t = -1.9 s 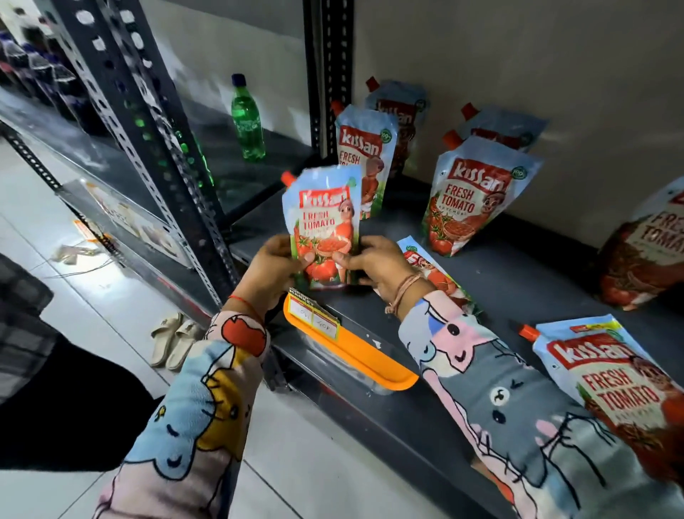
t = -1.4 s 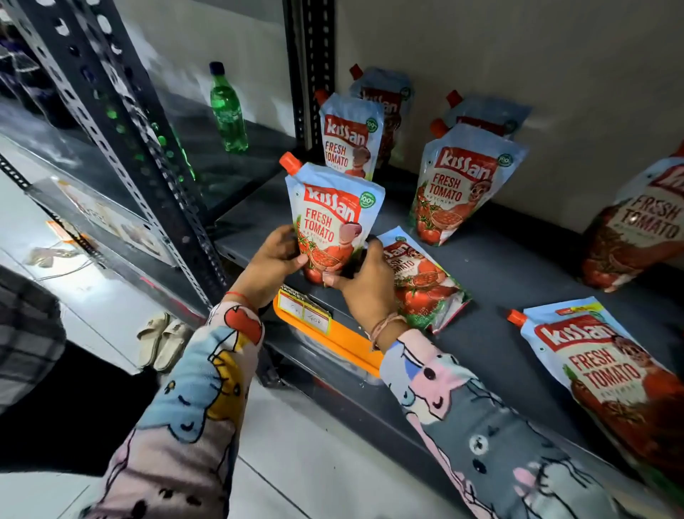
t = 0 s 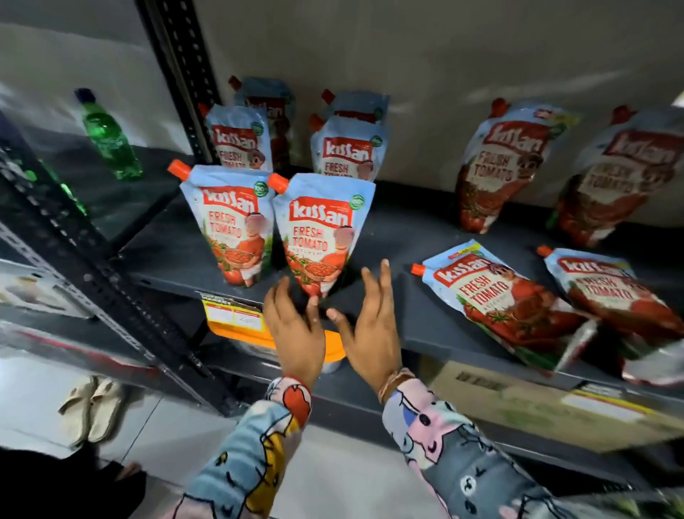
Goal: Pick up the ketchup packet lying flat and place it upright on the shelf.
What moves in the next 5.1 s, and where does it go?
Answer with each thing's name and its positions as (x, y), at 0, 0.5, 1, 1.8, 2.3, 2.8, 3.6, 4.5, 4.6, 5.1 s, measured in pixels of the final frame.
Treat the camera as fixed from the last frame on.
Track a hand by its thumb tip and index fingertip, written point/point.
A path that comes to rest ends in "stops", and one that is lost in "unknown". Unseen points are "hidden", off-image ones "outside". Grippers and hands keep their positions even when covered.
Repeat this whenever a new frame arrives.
large Kissan ketchup pouch: (500, 300) (487, 299) (518, 254) (568, 266) stops
large Kissan ketchup pouch: (615, 305) (615, 305) (615, 305) (615, 305) (642, 315) outside outside stops
left hand: (313, 297)/(291, 281) (529, 308)/(510, 324) (543, 314)/(497, 262) (530, 339)/(499, 319) (675, 322)/(660, 321) (637, 353)/(619, 273) outside outside outside outside
right hand: (330, 308)/(363, 271) (532, 269)/(533, 268) (543, 268)/(546, 258) (591, 367)/(617, 326) (666, 307)/(630, 308) (663, 337)/outside outside outside outside outside

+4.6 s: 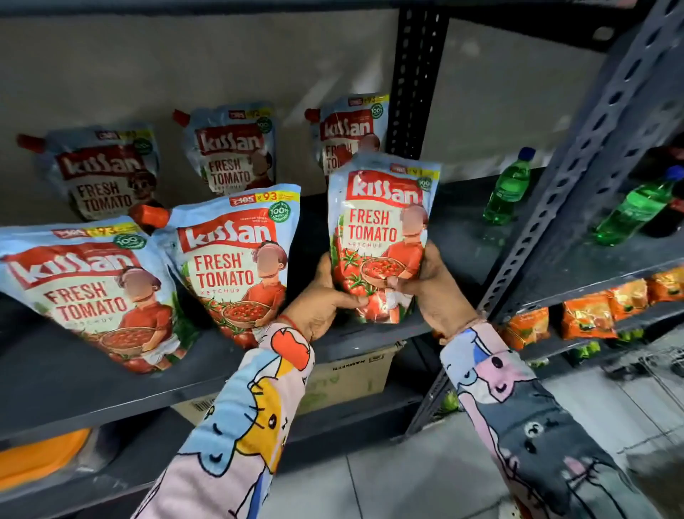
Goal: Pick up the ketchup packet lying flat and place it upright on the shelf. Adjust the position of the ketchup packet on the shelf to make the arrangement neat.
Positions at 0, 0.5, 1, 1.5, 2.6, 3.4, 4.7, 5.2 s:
large Kissan ketchup pouch: (98, 296) (98, 296) (98, 296) (98, 296) (98, 296) (117, 289) (133, 295) (133, 295)
large Kissan ketchup pouch: (235, 264) (235, 264) (235, 264) (235, 264) (260, 263) (301, 278) stops
large Kissan ketchup pouch: (378, 235) (360, 245) (414, 228) (418, 228) (415, 229) (415, 229) hidden hidden
left hand: (365, 304)/(352, 255) (355, 326)/(322, 267) (408, 255)/(370, 213) (389, 181)/(392, 183) (267, 336)/(234, 292) (143, 363)/(88, 315) outside outside
right hand: (385, 285)/(395, 242) (361, 331)/(377, 264) (406, 302)/(432, 250) (405, 302)/(428, 255) (269, 336)/(284, 293) (159, 363)/(193, 295) outside outside

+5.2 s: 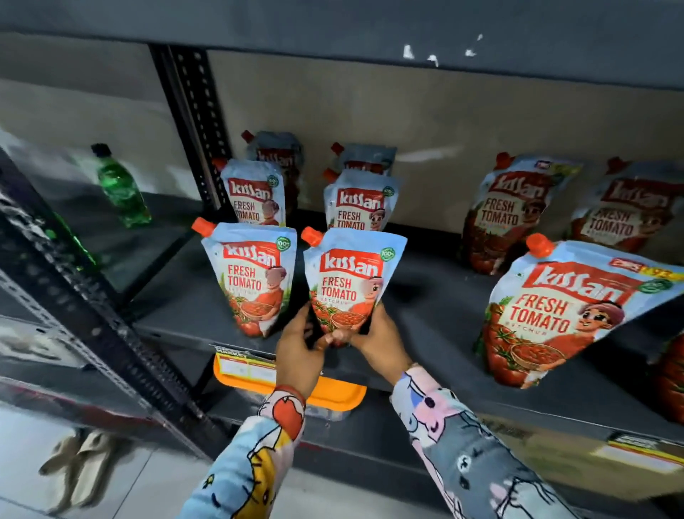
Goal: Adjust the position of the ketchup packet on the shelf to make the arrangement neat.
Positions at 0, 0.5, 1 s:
small Kissan ketchup pouch: (252, 276) (252, 276) (219, 266)
left hand: (330, 334)/(314, 297) (267, 320)/(233, 290) (228, 314)/(206, 284)
right hand: (329, 335)/(354, 296) (276, 332)/(297, 294) (238, 318)/(245, 301)

